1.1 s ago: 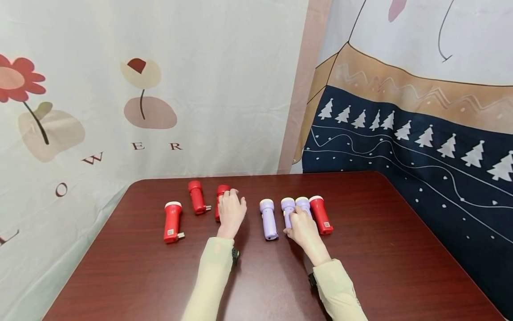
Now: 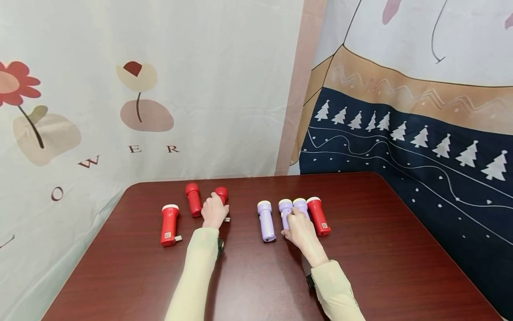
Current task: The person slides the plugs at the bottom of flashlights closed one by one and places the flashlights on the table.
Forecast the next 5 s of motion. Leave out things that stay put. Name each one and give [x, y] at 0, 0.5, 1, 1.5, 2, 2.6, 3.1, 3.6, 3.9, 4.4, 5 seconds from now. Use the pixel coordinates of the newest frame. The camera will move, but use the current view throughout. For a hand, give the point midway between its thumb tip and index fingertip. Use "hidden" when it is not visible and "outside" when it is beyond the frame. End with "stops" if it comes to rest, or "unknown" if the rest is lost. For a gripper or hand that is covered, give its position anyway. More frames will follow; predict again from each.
all-red flashlight: [220, 202] [221, 203] [224, 204] [229, 203] [235, 203] [244, 203] [248, 202] [251, 202] stops
left hand: [215, 203] [213, 203] [216, 204] [221, 200] [227, 199] [235, 198] [240, 198] [243, 198] stops
right hand: [279, 229] [279, 229] [279, 229] [278, 229] [279, 228] [277, 226] [269, 217] [257, 222] [255, 223] stops

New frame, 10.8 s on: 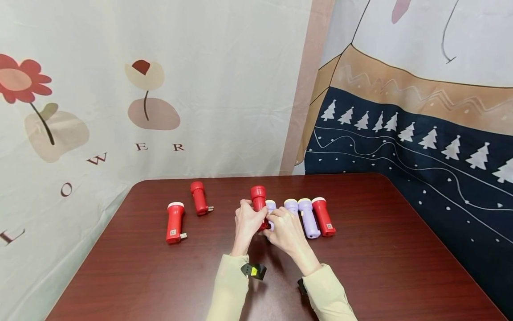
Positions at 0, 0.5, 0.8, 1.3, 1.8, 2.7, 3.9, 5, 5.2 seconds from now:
all-red flashlight: [260, 207] [257, 207] [252, 208] [251, 217] [255, 219] stops
left hand: [251, 206] [249, 204] [245, 206] [245, 213] [249, 216] [251, 217] [216, 195] [192, 198] [191, 198]
right hand: [258, 224] [254, 226] [255, 225] [263, 231] [268, 232] stops

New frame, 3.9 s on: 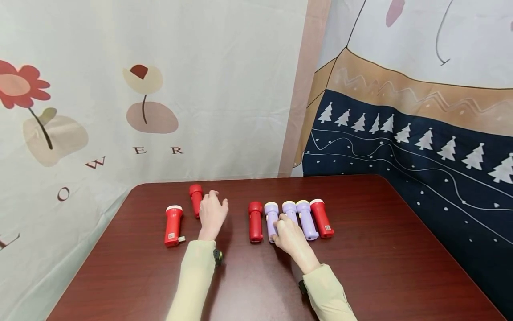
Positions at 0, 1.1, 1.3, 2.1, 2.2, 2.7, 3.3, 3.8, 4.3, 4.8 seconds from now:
all-red flashlight: [196, 201] [196, 198] [197, 198] [204, 197] [206, 196] [220, 194] [239, 195] [249, 197] [253, 199] [255, 199]
left hand: [214, 198] [190, 201] [190, 201] [197, 200] [199, 200] [213, 195] [232, 197] [242, 199] [246, 199] [248, 199]
right hand: [268, 235] [267, 236] [267, 236] [268, 233] [268, 232] [267, 222] [263, 213] [259, 216] stops

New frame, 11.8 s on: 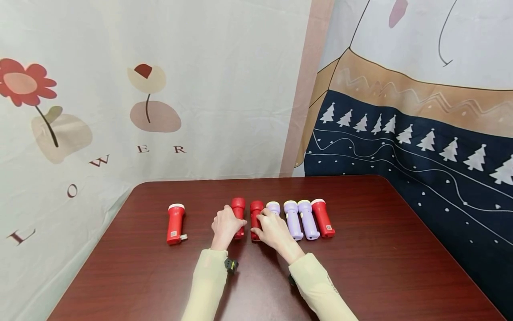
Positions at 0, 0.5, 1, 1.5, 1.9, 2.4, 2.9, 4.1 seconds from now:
left hand: [232, 219] [234, 221] [235, 221] [235, 223] [236, 223] [230, 215] [191, 203] [167, 225]

